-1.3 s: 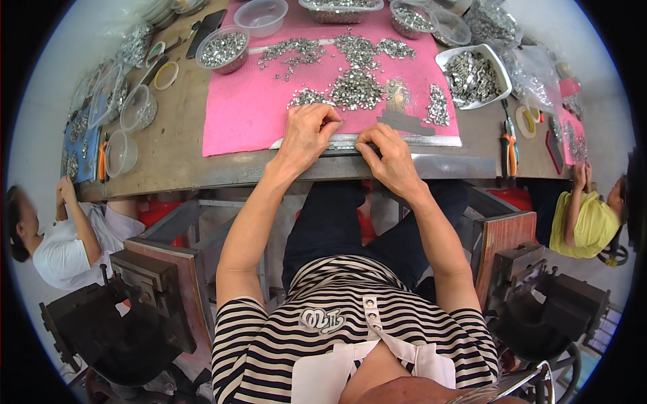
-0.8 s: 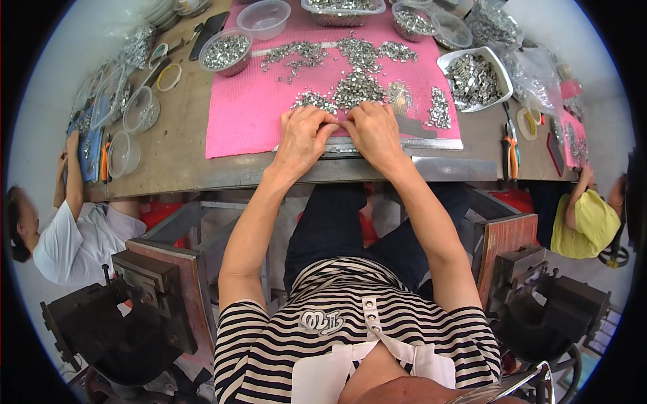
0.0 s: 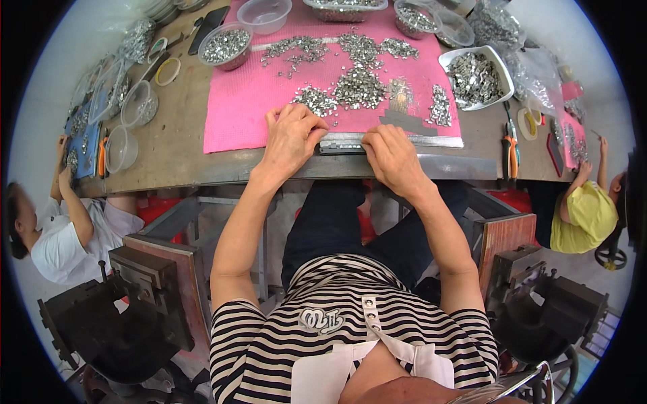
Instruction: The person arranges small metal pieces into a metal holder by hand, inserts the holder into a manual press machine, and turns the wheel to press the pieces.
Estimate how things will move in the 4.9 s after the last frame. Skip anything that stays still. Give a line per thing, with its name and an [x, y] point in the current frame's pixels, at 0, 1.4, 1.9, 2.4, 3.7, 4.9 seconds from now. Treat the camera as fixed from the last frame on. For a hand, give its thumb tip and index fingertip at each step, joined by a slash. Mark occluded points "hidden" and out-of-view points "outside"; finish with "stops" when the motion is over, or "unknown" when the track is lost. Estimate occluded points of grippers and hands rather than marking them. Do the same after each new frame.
long dark metal holder: [342, 147] [373, 148] [372, 147] [350, 148] [379, 147] [370, 149]
left hand: [324, 131]/[321, 129] [361, 144]/[361, 139] [364, 150]/[365, 143] [336, 132]/[335, 126] [366, 143]/[366, 140] [334, 145]/[334, 131]
right hand: [368, 146]/[368, 141] [369, 124]/[373, 121] [380, 130]/[383, 127] [374, 146]/[378, 142] [405, 133]/[408, 130] [401, 178]/[415, 154]

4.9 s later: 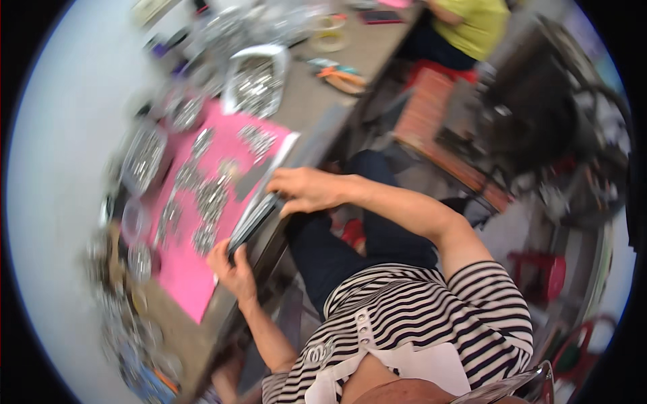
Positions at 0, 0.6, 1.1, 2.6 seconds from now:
long dark metal holder: [255, 222] [460, 122] stops
left hand: [241, 244]/[230, 239] [440, 102]/[444, 89] [463, 117]/[459, 98] [475, 148]/[467, 105]
right hand: [286, 213]/[271, 192] [463, 152]/[481, 148] [585, 224]/[592, 227] [617, 189]/[624, 190]

